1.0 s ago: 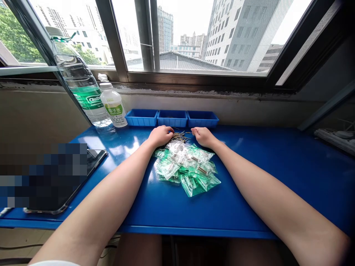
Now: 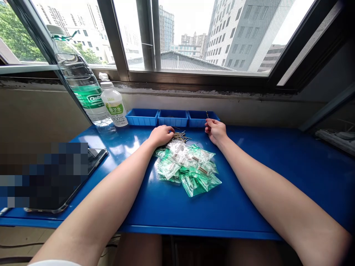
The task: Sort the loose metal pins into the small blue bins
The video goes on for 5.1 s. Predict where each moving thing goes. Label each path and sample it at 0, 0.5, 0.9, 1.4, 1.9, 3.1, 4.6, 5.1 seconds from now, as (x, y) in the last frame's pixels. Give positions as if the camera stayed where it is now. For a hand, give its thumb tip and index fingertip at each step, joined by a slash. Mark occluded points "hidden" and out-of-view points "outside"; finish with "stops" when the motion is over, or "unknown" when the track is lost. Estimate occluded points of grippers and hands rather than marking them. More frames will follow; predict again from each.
thin metal pin: hidden hidden hidden hidden hidden (189, 132) hidden (203, 132)
right hand: (205, 117)/(207, 120) (209, 120)/(209, 123) (206, 120)/(207, 123) (205, 120)/(207, 123) (194, 132)/(192, 132) (193, 130)/(194, 137) (206, 120)/(207, 125) (208, 133)/(204, 130)

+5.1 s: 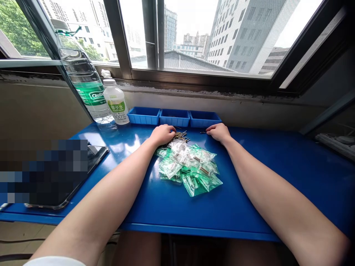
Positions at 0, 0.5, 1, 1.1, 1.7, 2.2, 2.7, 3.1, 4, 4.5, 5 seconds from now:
thin metal pin: (204, 132) (206, 123) (213, 118) (212, 118) (212, 119) hidden hidden hidden hidden hidden hidden
left hand: (174, 132)/(176, 133) (174, 132)/(175, 133) (174, 132)/(175, 133) (174, 132)/(175, 133) (174, 132)/(175, 133) (174, 132)/(175, 133) (174, 132)/(175, 132) (174, 128)/(176, 125) (179, 134)/(178, 127) (179, 137)/(180, 127) (180, 137)/(180, 127)
right hand: (209, 133)/(205, 131) (209, 126)/(207, 127) (215, 121)/(214, 125) (216, 121)/(215, 126) (215, 120)/(214, 126) (209, 121)/(210, 128) (193, 134)/(188, 132) (191, 134)/(185, 131) stops

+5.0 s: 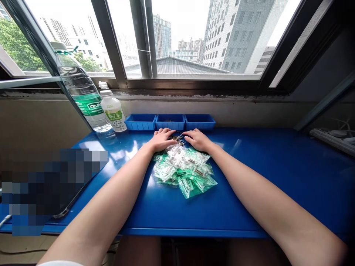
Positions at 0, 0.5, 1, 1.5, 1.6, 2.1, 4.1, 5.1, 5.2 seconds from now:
left hand: (176, 141)/(176, 131) (177, 140)/(175, 130) (176, 139)/(175, 131) (178, 138)/(175, 131) (177, 138)/(175, 130) (172, 135)/(174, 136) stops
right hand: (185, 137)/(181, 134) (186, 138)/(182, 131) (187, 138)/(182, 131) (181, 136)/(179, 132) (181, 136)/(179, 133) (182, 140)/(177, 138) (207, 120)/(207, 124) (186, 135)/(187, 134) (184, 140)/(184, 138)

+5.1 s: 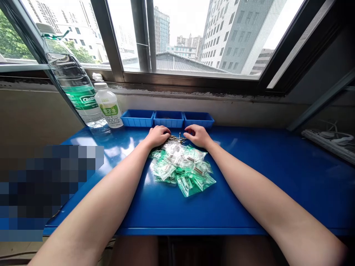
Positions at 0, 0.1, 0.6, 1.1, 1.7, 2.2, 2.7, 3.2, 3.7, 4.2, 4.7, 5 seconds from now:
thin metal pin: hidden hidden hidden hidden hidden hidden (187, 128) (203, 116) (206, 117) hidden hidden hidden
right hand: (185, 133)/(185, 132) (182, 138)/(183, 136) (183, 139)/(182, 139) (184, 139)/(184, 140) (183, 138)/(183, 139) (183, 139)/(183, 140) (188, 122)/(192, 133) (200, 117)/(201, 123) (203, 120)/(203, 122) (204, 119)/(202, 122) (185, 132)/(185, 128) (182, 137)/(180, 134)

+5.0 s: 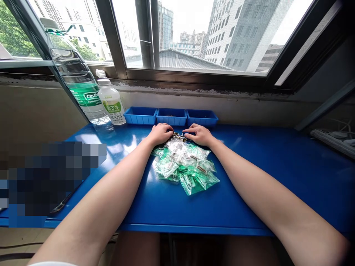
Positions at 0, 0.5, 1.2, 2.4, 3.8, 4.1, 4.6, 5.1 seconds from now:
thin metal pin: hidden hidden (189, 130) (207, 115) hidden hidden hidden hidden
thin metal pin: hidden hidden hidden hidden hidden hidden (196, 125) (202, 119)
right hand: (185, 135)/(182, 132) (186, 135)/(186, 137) (189, 125)/(197, 134) (211, 116)/(207, 119) (184, 138)/(184, 134) (185, 136)/(185, 137) (193, 121)/(194, 126) (200, 121)/(203, 117)

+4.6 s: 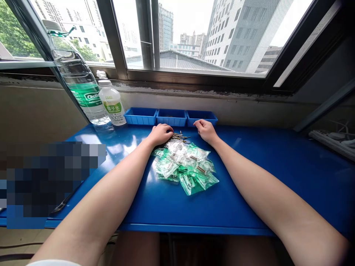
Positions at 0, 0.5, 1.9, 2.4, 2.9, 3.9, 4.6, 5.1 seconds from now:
thin metal pin: (196, 126) (201, 119) hidden hidden hidden hidden hidden hidden
thin metal pin: hidden hidden hidden hidden hidden hidden (192, 123) (201, 116)
right hand: (193, 122)/(194, 126) (200, 121)/(203, 118) (210, 116)/(207, 121) (183, 137)/(184, 130) (185, 136)/(184, 138) (184, 136)/(187, 138) (191, 122)/(196, 129) (201, 117)/(204, 120)

